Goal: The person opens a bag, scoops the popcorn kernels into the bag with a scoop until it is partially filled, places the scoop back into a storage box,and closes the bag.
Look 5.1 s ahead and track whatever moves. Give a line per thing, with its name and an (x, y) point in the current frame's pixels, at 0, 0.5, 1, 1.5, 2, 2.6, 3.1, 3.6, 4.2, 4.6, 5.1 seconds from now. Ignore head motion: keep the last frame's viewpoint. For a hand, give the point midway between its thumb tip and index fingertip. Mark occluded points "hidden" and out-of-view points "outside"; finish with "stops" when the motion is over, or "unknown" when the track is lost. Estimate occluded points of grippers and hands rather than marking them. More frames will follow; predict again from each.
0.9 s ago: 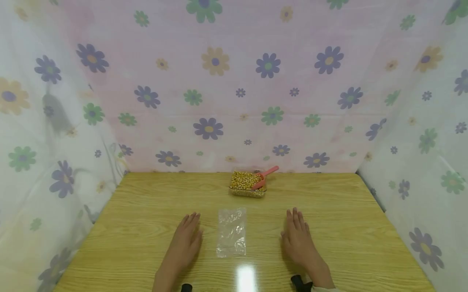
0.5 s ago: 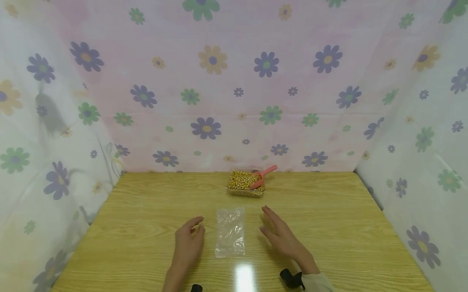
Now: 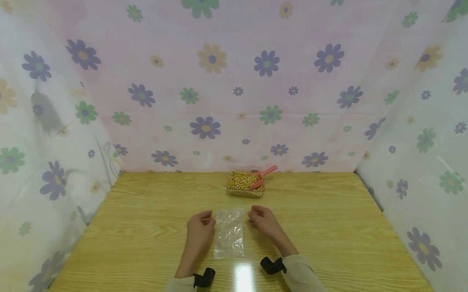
clear plastic zip bag: (230, 233) (231, 233) (235, 235) (233, 231) (232, 231) (231, 238) (231, 235) (233, 228) (241, 220) (240, 218) (238, 212)
left hand: (208, 216) (211, 209) (219, 209) (220, 206) (220, 209) (224, 213) (225, 209) (221, 203) (234, 207) stops
right hand: (246, 209) (236, 208) (235, 208) (235, 203) (234, 208) (231, 216) (231, 218) (235, 214) (242, 204) (234, 207) (230, 208)

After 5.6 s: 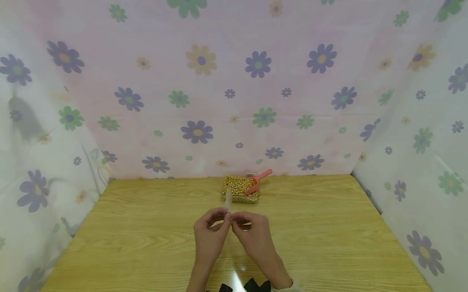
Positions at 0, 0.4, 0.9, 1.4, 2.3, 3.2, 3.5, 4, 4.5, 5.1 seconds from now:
clear plastic zip bag: (230, 221) (230, 222) (234, 223) (238, 221) (235, 228) (236, 229) (236, 230) (236, 230) (234, 230) (231, 229)
right hand: (225, 220) (225, 216) (240, 209) (245, 204) (238, 211) (237, 213) (237, 214) (238, 213) (262, 190) (262, 172)

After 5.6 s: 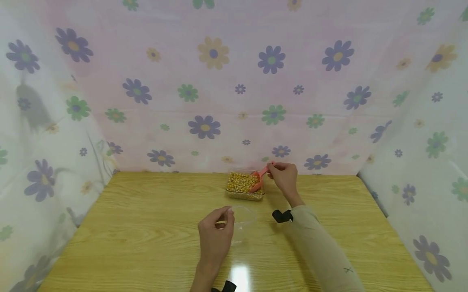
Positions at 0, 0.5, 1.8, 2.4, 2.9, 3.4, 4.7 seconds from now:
pink plastic scoop: (260, 178) (266, 173) (260, 183) (262, 180) (264, 181) (264, 183) (257, 189)
right hand: (264, 164) (270, 164) (272, 182) (273, 176) (278, 178) (279, 182) (276, 188)

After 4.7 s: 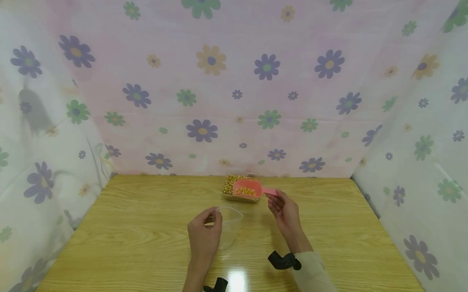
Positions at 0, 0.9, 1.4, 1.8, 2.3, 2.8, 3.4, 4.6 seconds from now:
pink plastic scoop: (253, 191) (246, 214) (245, 214) (246, 212) (246, 215) (245, 216) (246, 218) (267, 215)
right hand: (271, 190) (265, 209) (265, 208) (265, 206) (263, 209) (259, 210) (252, 214) (278, 213)

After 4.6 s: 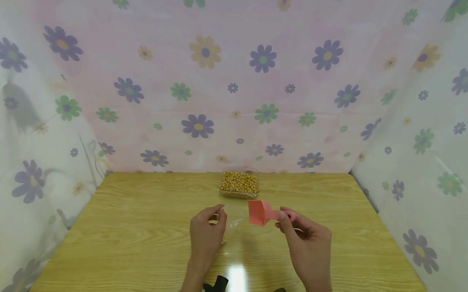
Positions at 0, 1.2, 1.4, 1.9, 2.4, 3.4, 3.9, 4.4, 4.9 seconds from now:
pink plastic scoop: (264, 213) (256, 181) (254, 183) (255, 184) (253, 185) (251, 184) (248, 191) (244, 202) (244, 210)
right hand: (276, 210) (260, 180) (262, 179) (265, 183) (264, 186) (264, 186) (265, 192) (262, 200) (264, 208)

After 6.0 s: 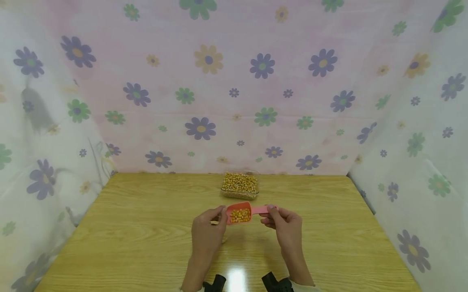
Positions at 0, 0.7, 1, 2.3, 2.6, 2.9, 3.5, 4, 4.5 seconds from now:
pink plastic scoop: (245, 213) (243, 214) (242, 216) (255, 208) (260, 203) (262, 190) (257, 184) stops
right hand: (263, 205) (255, 208) (250, 210) (265, 205) (268, 199) (270, 190) (260, 182) (262, 183) (265, 186)

